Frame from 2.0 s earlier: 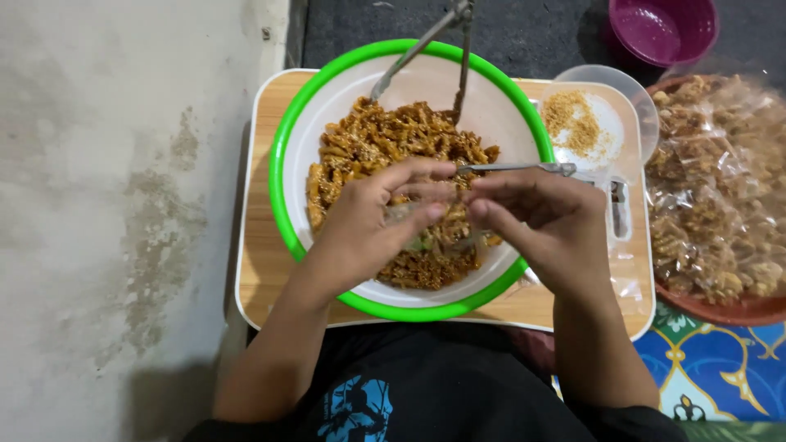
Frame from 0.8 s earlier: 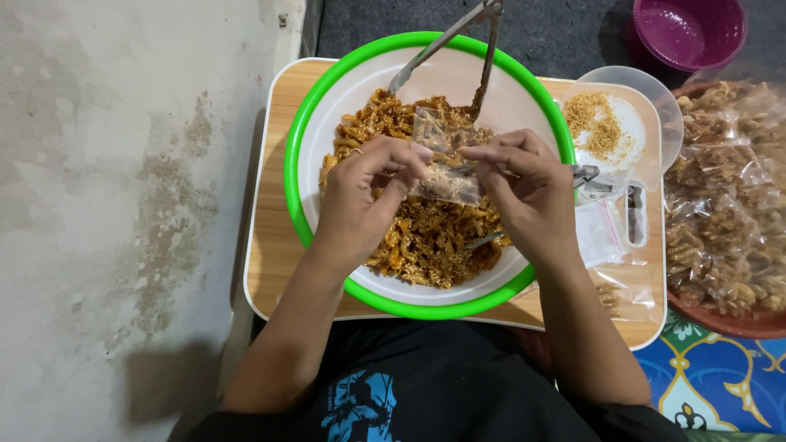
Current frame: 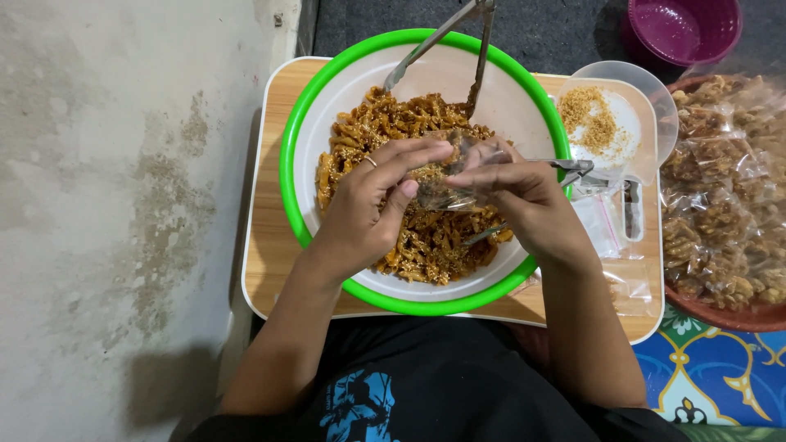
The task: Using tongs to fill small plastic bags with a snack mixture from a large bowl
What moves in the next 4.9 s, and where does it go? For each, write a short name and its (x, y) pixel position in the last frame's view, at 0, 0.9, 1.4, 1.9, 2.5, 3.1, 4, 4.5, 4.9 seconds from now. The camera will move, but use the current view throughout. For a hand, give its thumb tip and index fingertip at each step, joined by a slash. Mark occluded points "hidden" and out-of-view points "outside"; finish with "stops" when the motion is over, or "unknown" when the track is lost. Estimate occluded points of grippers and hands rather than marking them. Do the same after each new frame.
small clear plastic bag: (452, 172) (415, 140) (398, 126) (391, 127) (390, 122) (385, 116) (388, 118) stops
metal tongs with dark grip: (526, 194) (526, 194) (519, 145) (431, 142) (426, 146) (470, 111) (463, 142) stops
left hand: (420, 177)/(453, 150) (387, 145)/(387, 138) (366, 133)/(368, 128) (364, 134)/(363, 128) (354, 127)/(354, 122) stops
right hand: (473, 185)/(445, 175) (518, 239)/(505, 147) (512, 171)/(525, 110) (457, 123)/(446, 125) (448, 139)/(441, 135) (478, 129)/(486, 100) (463, 163)/(473, 131) (456, 161)/(472, 140) (455, 164)/(467, 143)

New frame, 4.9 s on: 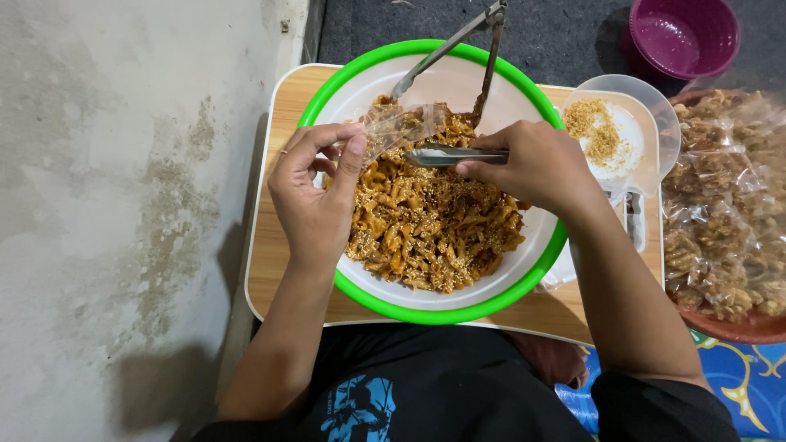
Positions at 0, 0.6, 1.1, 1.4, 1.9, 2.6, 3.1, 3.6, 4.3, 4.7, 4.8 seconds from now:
small clear plastic bag: (403, 126) (403, 126) (401, 127) (400, 126) (399, 129) (391, 122) (410, 133) (416, 147) (426, 151) (430, 154) (433, 157)
metal tongs with dark grip: (469, 155) (470, 167) (481, 153) (458, 145) (449, 142) (498, 136) (587, 145) (562, 150) (536, 158) (526, 171) (527, 167)
clump of sesame snack pieces: hidden hidden hidden hidden hidden (425, 127) (496, 125) (468, 136) (456, 140) (455, 151) (457, 150)
left hand: (362, 133)/(361, 125) (362, 133)/(361, 124) (363, 134)/(360, 124) (362, 134)/(361, 125) (362, 136)/(361, 128) (355, 134)/(354, 124) (378, 145)/(376, 124) (389, 154)/(386, 127) (396, 161)/(393, 131) (401, 168)/(397, 132) (403, 170)/(399, 133)
right hand: (461, 172)/(472, 151) (463, 190)/(471, 152) (482, 164)/(476, 130) (480, 157)/(469, 124) (461, 151)/(453, 128) (506, 166)/(514, 125) (581, 188)/(601, 130) (554, 186)/(573, 132) (562, 150)/(567, 148) (572, 170)/(565, 167) (572, 165)/(566, 163)

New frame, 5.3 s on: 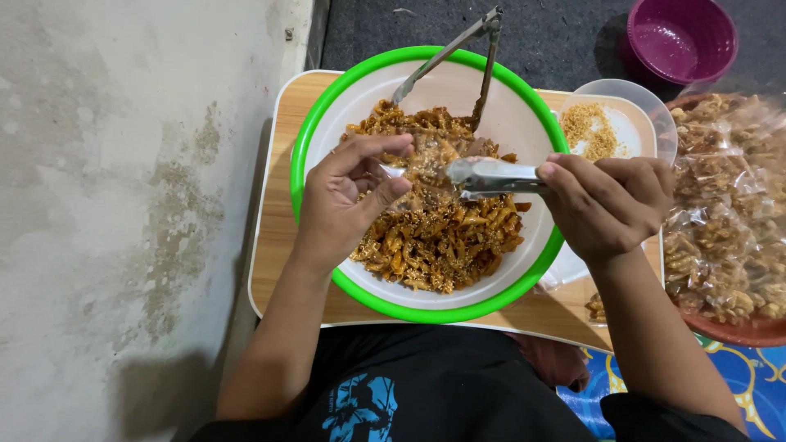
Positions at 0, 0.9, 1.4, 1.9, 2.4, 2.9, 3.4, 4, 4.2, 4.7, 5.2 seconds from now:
small clear plastic bag: (432, 169) (428, 178) (428, 176) (430, 179) (428, 182) (428, 190) (429, 193) (430, 177) (429, 183) (424, 197) (415, 191)
metal tongs with dark grip: (506, 178) (491, 183) (497, 181) (493, 191) (493, 190) (494, 196) (491, 197) (500, 194) (504, 186) (485, 205) (481, 196)
clump of sesame snack pieces: (440, 160) (421, 168) (415, 172) (412, 179) (412, 179) (410, 185) (408, 188) (417, 185) (416, 184) (405, 197) (393, 194)
left hand: (415, 185)/(410, 141) (426, 196)/(403, 124) (430, 199)/(404, 120) (429, 197)/(413, 128) (424, 193)/(410, 123) (424, 200)/(413, 125) (419, 202)/(411, 128) (415, 184)/(395, 114) (415, 185)/(400, 116) (406, 183)/(403, 129) (409, 181)/(401, 146)
right hand: (537, 171)/(543, 168) (525, 167)/(528, 161) (504, 202)/(514, 166) (505, 215)/(506, 174) (502, 216)/(498, 176) (502, 221)/(501, 180) (502, 223)/(501, 182) (513, 219)/(514, 178) (509, 214)/(513, 172) (499, 227)/(496, 186) (489, 214)/(491, 180)

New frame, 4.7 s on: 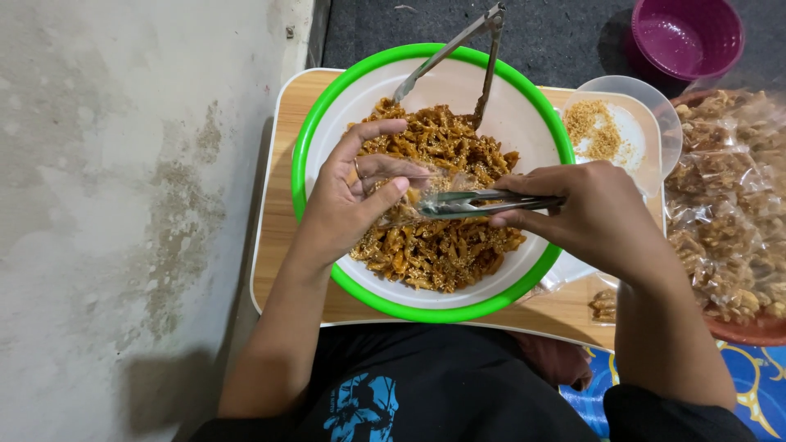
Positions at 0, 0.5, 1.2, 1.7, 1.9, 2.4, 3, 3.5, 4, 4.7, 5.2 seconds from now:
small clear plastic bag: (425, 196) (416, 190) (395, 153) (385, 144) (381, 142) (381, 142) (382, 142) (383, 145) (382, 146) (382, 144) (382, 137)
metal tongs with dark grip: (486, 204) (483, 195) (501, 117) (443, 127) (430, 130) (427, 133) (420, 147) (438, 131) (439, 128) (439, 129) (447, 132)
clump of sesame snack pieces: (407, 196) (394, 194) (376, 168) (372, 161) (367, 159) (367, 160) (368, 160) (367, 161) (367, 162) (366, 161) (366, 154)
left hand: (408, 182)/(404, 128) (410, 181)/(402, 146) (372, 151)/(340, 160) (372, 146)/(363, 131) (364, 143)/(355, 125) (363, 142)/(357, 130) (365, 141)/(356, 127) (364, 141)/(357, 128) (364, 141)/(355, 127) (363, 139)/(354, 125) (362, 134)/(353, 121)
right hand: (500, 226)/(497, 185) (491, 214)/(493, 179) (499, 125)/(505, 99) (463, 111)/(455, 108) (463, 112)/(450, 115) (461, 120)/(452, 125) (455, 130)/(449, 135) (454, 116)/(461, 123) (457, 114)/(464, 121) (461, 117)/(463, 121) (469, 118)/(471, 117)

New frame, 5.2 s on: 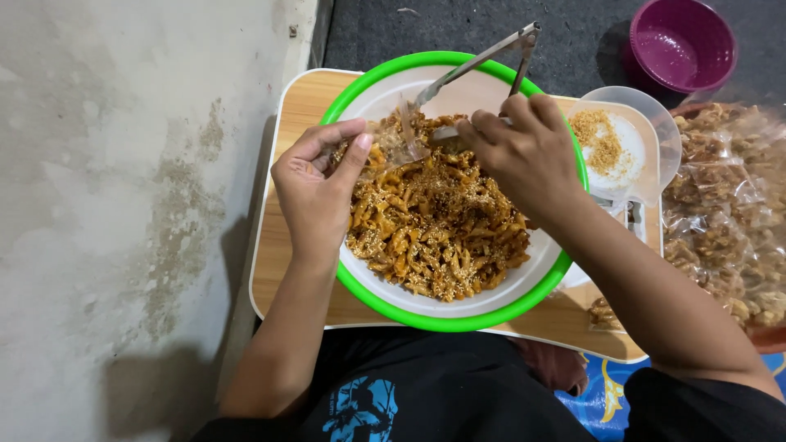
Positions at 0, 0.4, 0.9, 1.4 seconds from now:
metal tongs with dark grip: (454, 135) (479, 147) (469, 157) (446, 149)
right hand: (477, 121)/(480, 121) (493, 171)/(498, 147) (483, 172)/(487, 156) (461, 154)/(466, 142)

